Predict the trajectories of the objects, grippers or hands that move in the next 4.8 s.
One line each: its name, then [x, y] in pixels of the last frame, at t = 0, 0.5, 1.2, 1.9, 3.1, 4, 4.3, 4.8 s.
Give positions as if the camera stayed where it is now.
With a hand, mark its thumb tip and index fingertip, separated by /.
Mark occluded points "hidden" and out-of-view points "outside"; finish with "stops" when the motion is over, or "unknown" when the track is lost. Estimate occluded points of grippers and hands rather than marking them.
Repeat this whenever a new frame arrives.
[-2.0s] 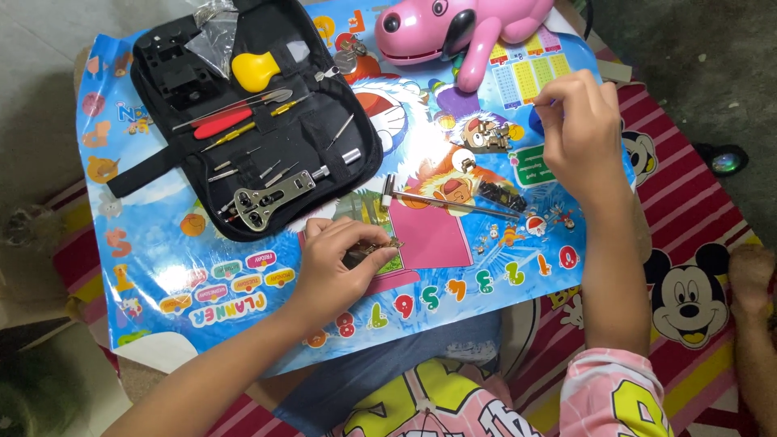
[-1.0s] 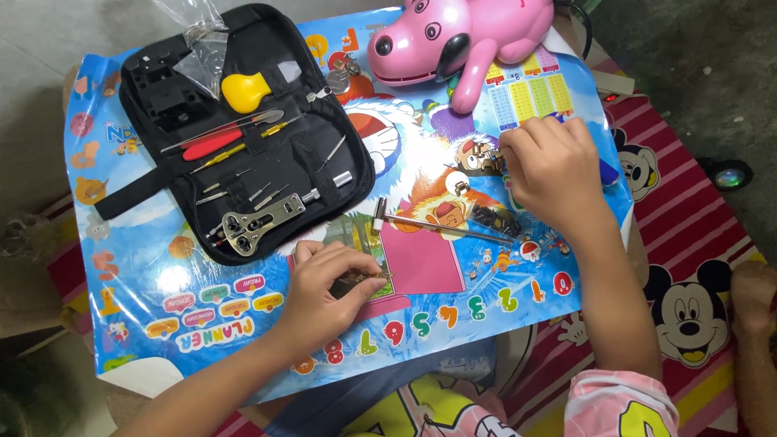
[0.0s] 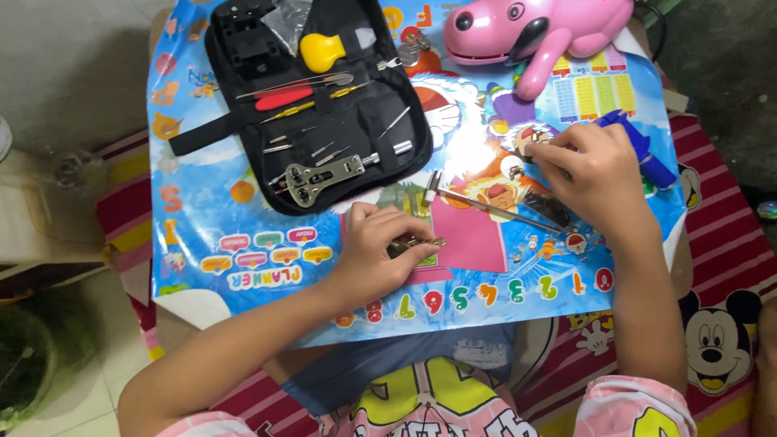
small clear plastic box: [546, 208] [546, 208] [546, 208] [546, 208] [535, 210] [471, 207] [488, 195] [486, 195]
bunch of small black watch links: [546, 208] [546, 208] [546, 208] [546, 208] [541, 206] [474, 202] [475, 195] [475, 195]
right hand: [533, 154]/[530, 151] [531, 151]/[536, 139] [512, 196]/[507, 153] [637, 121]/[621, 115] [547, 223]/[534, 195] [487, 222]/[486, 194] [490, 210]/[499, 189] [494, 197]/[519, 188]

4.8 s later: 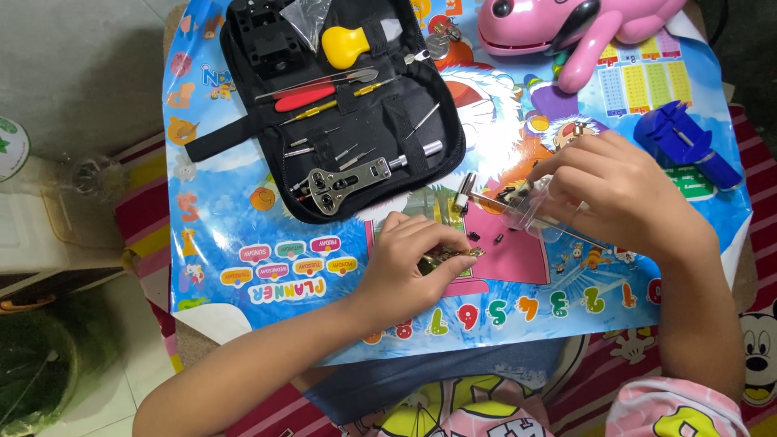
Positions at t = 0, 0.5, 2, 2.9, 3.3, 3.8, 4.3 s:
small metal hammer: [532, 218] [532, 218] [536, 221] [536, 204] [600, 133] [584, 142] [593, 135]
small clear plastic box: [532, 204] [535, 157] [479, 146] stops
right hand: [536, 204]/[566, 194] [540, 148]/[565, 157] [549, 244]/[569, 223] [562, 216]/[574, 228] [624, 160]/[640, 192] [605, 164]/[626, 195] [563, 186]/[575, 158]

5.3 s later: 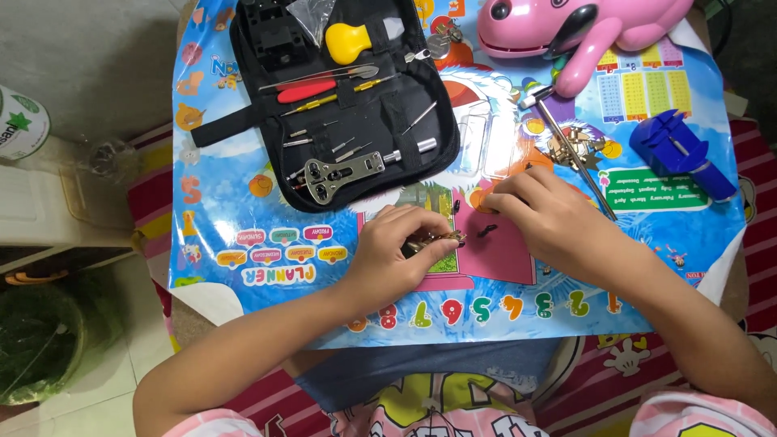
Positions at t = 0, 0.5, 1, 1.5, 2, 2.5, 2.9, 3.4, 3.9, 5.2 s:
right hand: [528, 203]/[485, 202] [523, 211]/[492, 214] [497, 209]/[495, 218] [491, 195]/[486, 202] [487, 132]/[482, 140] [470, 134]/[470, 132] [529, 176]/[527, 165] [531, 173]/[535, 171] [531, 165]/[531, 159] [493, 229]/[478, 217]

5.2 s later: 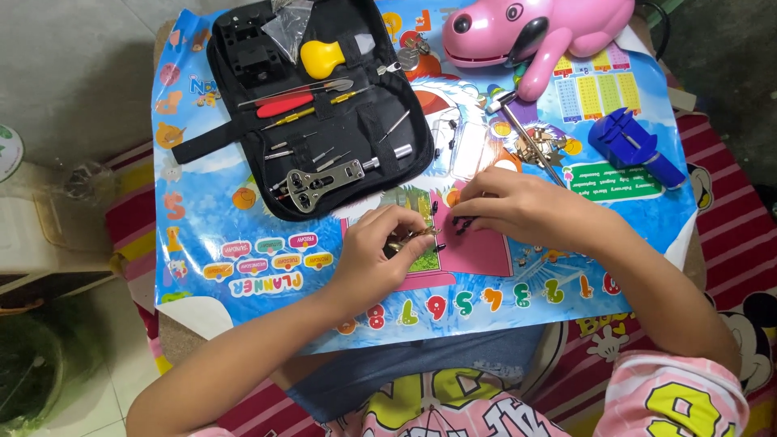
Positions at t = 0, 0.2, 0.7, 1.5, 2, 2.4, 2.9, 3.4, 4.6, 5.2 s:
gold metal wristwatch: [407, 239] [406, 239] [404, 238] [400, 240] [403, 239] [403, 238] [402, 239] [401, 239] [382, 223] [377, 218]
bunch of small black watch links: [461, 222] [463, 220] [456, 215] [453, 207] [447, 138] [444, 136] [442, 142] stops
left hand: [431, 235]/[425, 233] [433, 236]/[425, 233] [429, 237]/[423, 231] [428, 238]/[423, 231] [429, 237]/[422, 231] [428, 237]/[422, 232] [428, 239]/[424, 234] [429, 239]/[424, 234] [402, 218]/[395, 216] [397, 214]/[390, 211]
right hand: [469, 227]/[455, 216] [468, 226]/[456, 214] [476, 223]/[460, 215] [463, 186]/[451, 190] [449, 128]/[440, 125] [440, 127]/[431, 124] [450, 136]/[438, 128] [446, 141]/[446, 137] [441, 230]/[432, 225] [426, 281]/[402, 216]

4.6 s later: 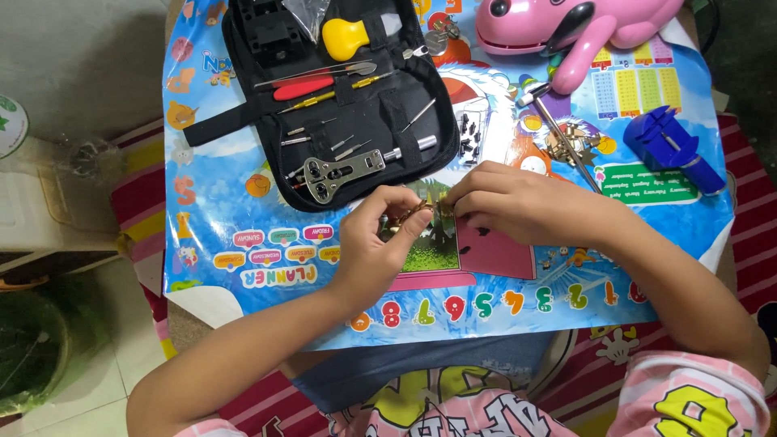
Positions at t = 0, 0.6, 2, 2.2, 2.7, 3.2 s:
right hand: [466, 224]/[456, 219] [447, 277]/[423, 207] [531, 237]/[499, 243] [528, 231]/[502, 242] [524, 247]/[497, 240] [504, 222]/[494, 214]

